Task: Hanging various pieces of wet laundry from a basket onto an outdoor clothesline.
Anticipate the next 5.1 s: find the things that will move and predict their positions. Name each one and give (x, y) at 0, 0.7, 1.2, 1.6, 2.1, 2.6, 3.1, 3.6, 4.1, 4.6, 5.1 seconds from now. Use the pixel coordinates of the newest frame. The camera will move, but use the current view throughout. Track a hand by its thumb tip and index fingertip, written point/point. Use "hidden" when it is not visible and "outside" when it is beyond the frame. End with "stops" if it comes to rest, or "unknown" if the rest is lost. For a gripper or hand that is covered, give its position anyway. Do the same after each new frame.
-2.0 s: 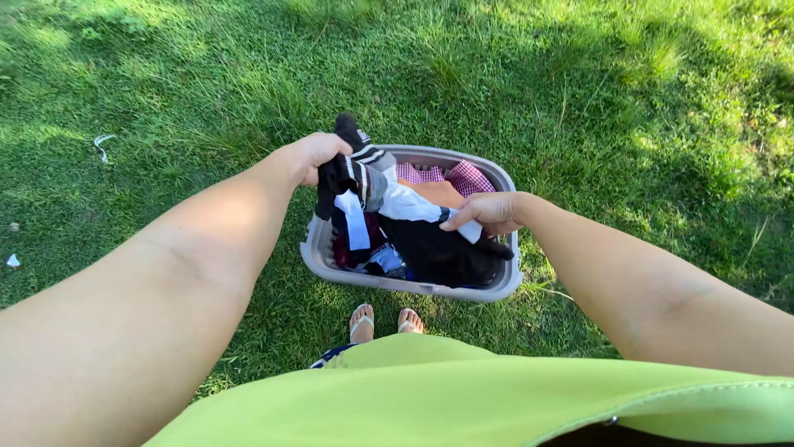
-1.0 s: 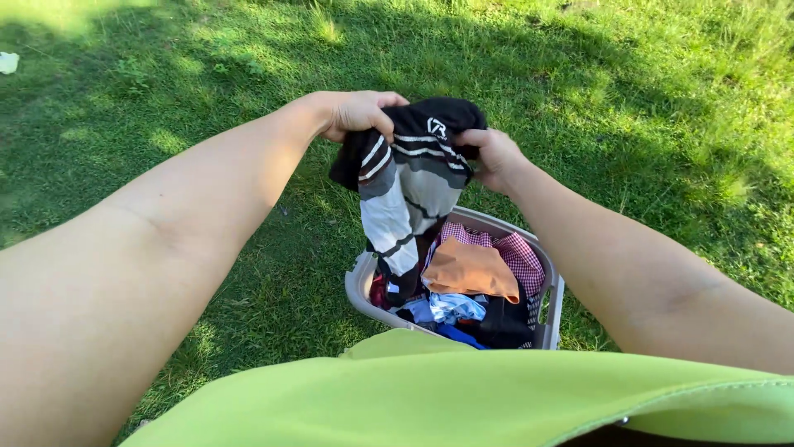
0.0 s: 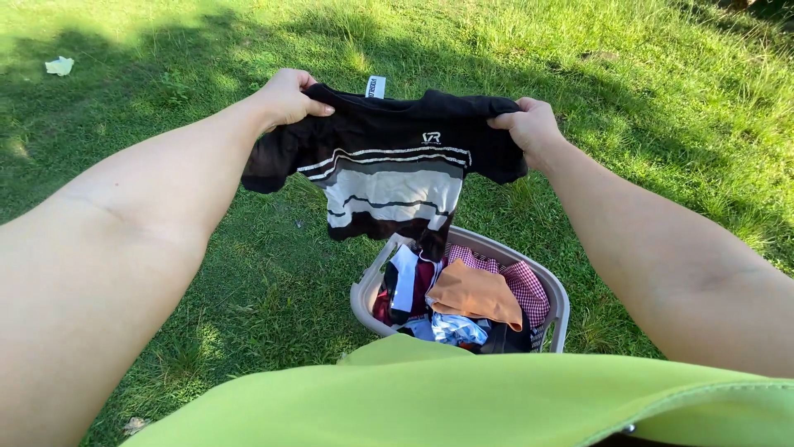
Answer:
black, grey and white striped T-shirt: (390, 168) (385, 166) (396, 172) (394, 142) (401, 140) (383, 128) (377, 87) (359, 57) (341, 61) outside outside
left hand: (330, 114)/(323, 100) (311, 62)/(317, 88) (309, 102)/(304, 86) (305, 57)/(293, 52) (307, 42)/(305, 51) (262, 35)/(255, 28) outside outside outside outside outside
right hand: (492, 123)/(496, 112) (494, 93)/(494, 95) (521, 92)/(520, 86) (526, 82)/(521, 82) (529, 68)/(521, 63) (485, 79)/(500, 56) (466, 56)/(475, 35) (432, 52)/outside (429, 28)/outside outside outside

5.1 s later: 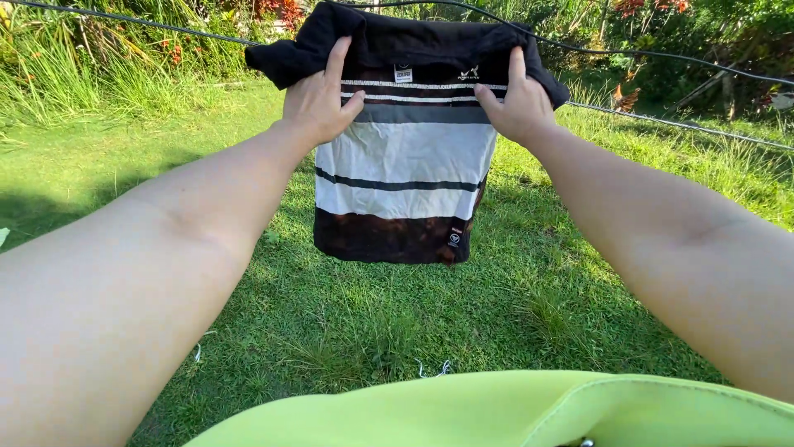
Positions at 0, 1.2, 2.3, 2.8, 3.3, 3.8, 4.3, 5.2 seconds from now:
black, grey and white striped T-shirt: (404, 139) (381, 207) (368, 204) (391, 169) (384, 185) (386, 170) (383, 175) (385, 162)
left hand: (360, 95)/(343, 32) (305, 148)/(291, 149) (302, 146)/(292, 133) (289, 103)/(289, 96) (298, 120)/(286, 112) (279, 116)/(291, 112) (302, 102)/(311, 104) (295, 89)/(290, 92)
right hand: (480, 90)/(524, 45) (493, 164)/(516, 177) (472, 174)/(472, 173) (489, 115)/(484, 121) (474, 144)/(483, 146) (479, 131)/(485, 134) (475, 129)/(480, 136) (498, 119)/(511, 121)

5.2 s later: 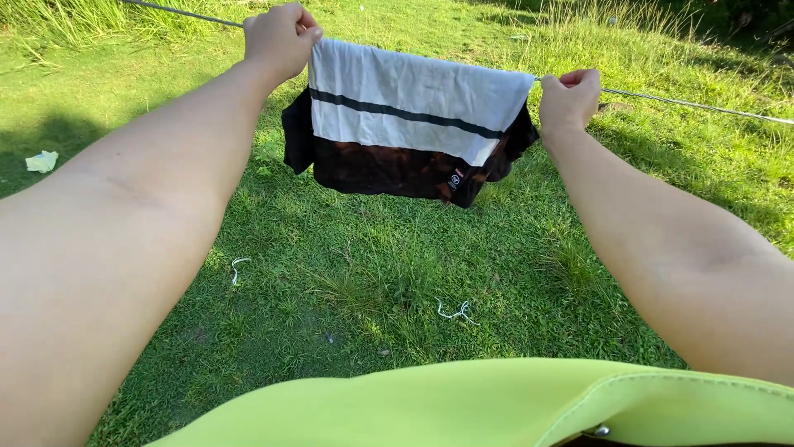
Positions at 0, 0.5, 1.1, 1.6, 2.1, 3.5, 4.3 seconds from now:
black, grey and white striped T-shirt: (414, 122) (411, 125) (413, 131) (416, 141) (424, 102) (414, 94) (414, 94)
left hand: (317, 30)/(312, 34) (319, 42)/(308, 46) (319, 52)/(305, 65) (326, 68)/(314, 71) (344, 78)/outside (481, 272)/(511, 226) (585, 373)/(624, 325)
right hand: (551, 76)/(566, 79) (518, 94)/(521, 95) (526, 109)/(526, 104) (524, 113)/(528, 108) (534, 90)/(544, 65) (639, 327)/(681, 318) outside

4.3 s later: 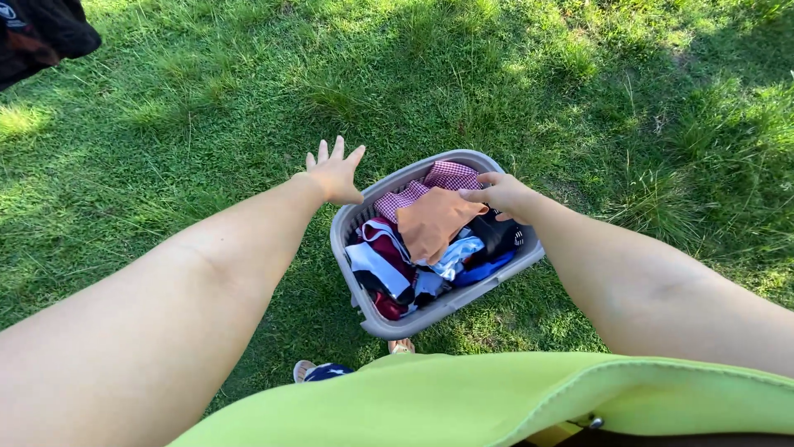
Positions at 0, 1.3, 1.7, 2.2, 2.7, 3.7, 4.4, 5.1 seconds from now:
maroon tank top with white trim: (386, 246) (386, 246) (410, 244) (407, 222) (388, 224) (340, 188) (218, 214) (66, 222)
left hand: (359, 204)/(362, 145) (404, 252)/(389, 236) (409, 240)/(396, 240) (427, 168)/(417, 181) (336, 225)/(335, 219) (284, 166)/(283, 159) (238, 264)/(231, 225) (159, 269)/(164, 279)
right hand: (461, 194)/(480, 180) (460, 251)/(457, 240) (455, 252)/(452, 243) (423, 241)/(421, 234) (390, 159)/(379, 170) (344, 117)/(333, 108) (124, 105)/(126, 130) outside

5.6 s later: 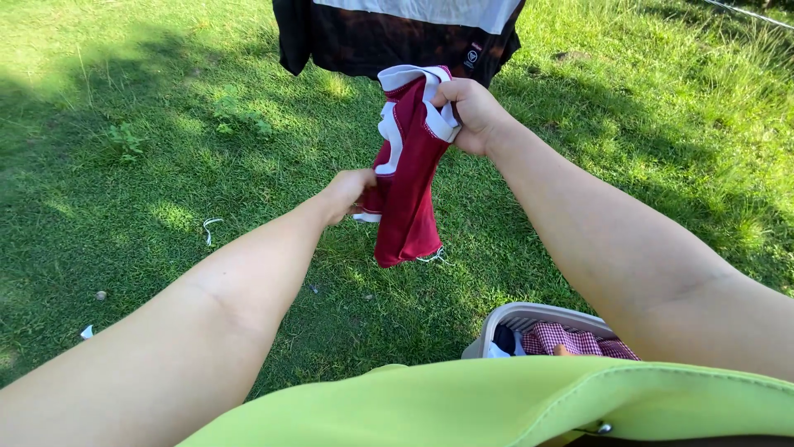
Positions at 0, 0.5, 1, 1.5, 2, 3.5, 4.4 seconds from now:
maroon tank top with white trim: (407, 168) (345, 188) (302, 166) (279, 48) (303, 25) (256, 90) (232, 71)
left hand: (376, 183)/(377, 185) (270, 175)/(255, 171) (210, 95)/(216, 109) outside outside (78, 9)/outside outside
right hand: (433, 98)/(422, 92) (419, 113)/(416, 98) (377, 86)/(369, 92) outside (354, 0)/outside (354, 53)/(359, 50) (381, 31)/(385, 35)

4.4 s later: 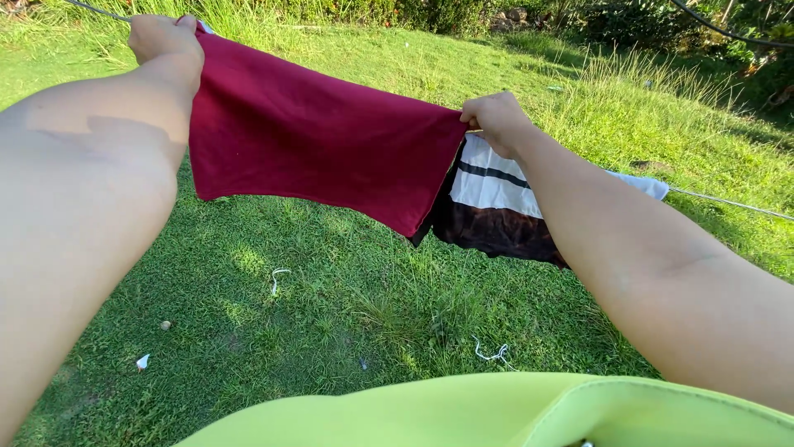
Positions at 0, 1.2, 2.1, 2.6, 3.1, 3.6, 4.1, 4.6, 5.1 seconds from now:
maroon tank top with white trim: (323, 137) (328, 134) (324, 98) (324, 98) (324, 98) hidden hidden hidden hidden
left hand: (189, 21)/(185, 37) (318, 118)/(306, 53) (388, 133)/(406, 79) (464, 140)/(490, 68) (577, 218)/(625, 156) (623, 292)/(679, 244) (650, 341)/(711, 304) (659, 425)/(724, 407) outside
right hand: (462, 111)/(466, 114) (436, 118)/(438, 113) (511, 167)/(518, 107) (603, 210)/(627, 156) (750, 348)/(785, 309) (789, 446)/outside outside outside outside

